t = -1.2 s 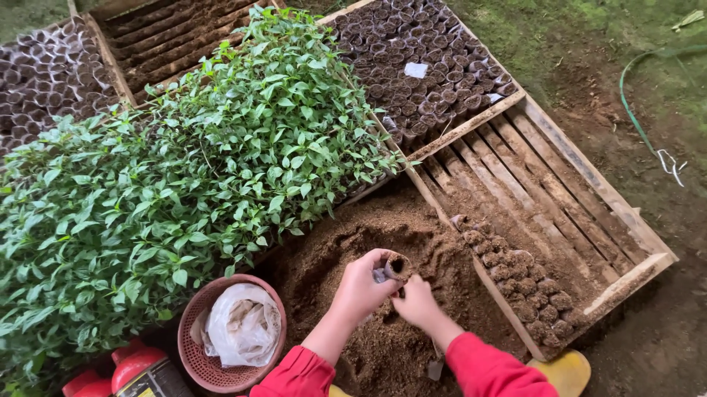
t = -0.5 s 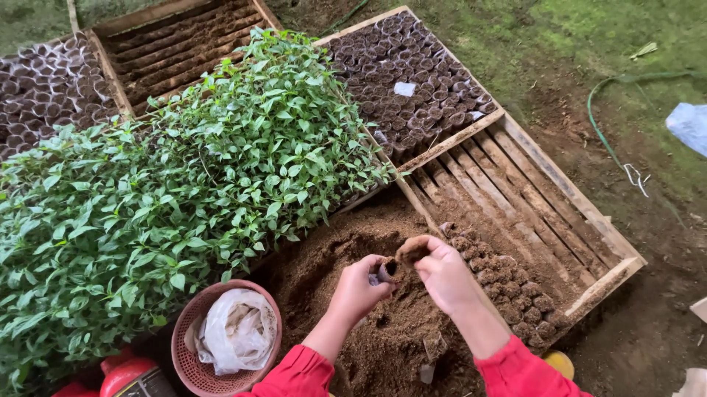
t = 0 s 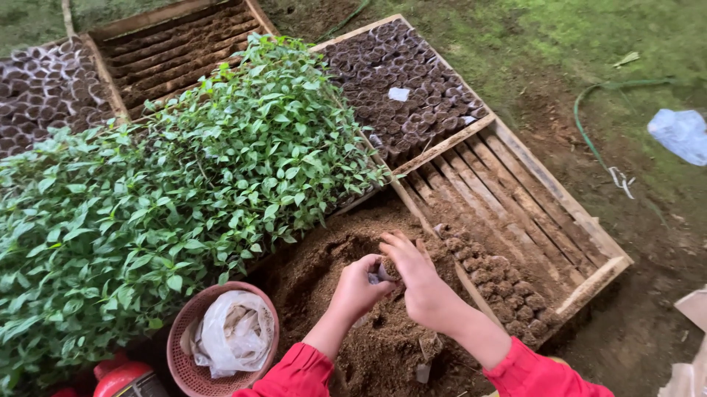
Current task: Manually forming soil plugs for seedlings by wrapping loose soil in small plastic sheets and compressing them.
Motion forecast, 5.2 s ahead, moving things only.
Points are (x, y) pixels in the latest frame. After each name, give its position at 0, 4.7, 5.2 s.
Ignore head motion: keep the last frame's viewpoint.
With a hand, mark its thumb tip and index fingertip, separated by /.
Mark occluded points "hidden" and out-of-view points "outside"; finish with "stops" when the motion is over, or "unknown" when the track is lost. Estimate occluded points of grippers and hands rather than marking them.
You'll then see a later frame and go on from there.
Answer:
plastic-wrapped soil plug: (386, 271) (441, 230) (442, 226)
right hand: (422, 285)/(382, 247) (445, 231)/(446, 232) (449, 230)/(447, 229)

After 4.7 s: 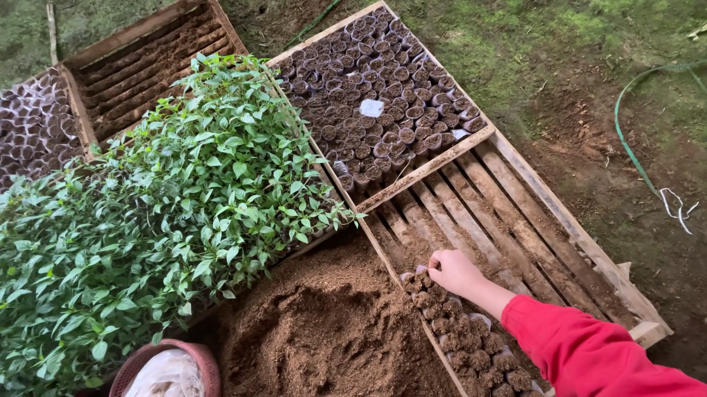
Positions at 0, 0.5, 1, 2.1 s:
right hand: (431, 274)/(433, 274) (433, 276)/(432, 272) (390, 311)/(390, 315) (328, 361)/(320, 358)

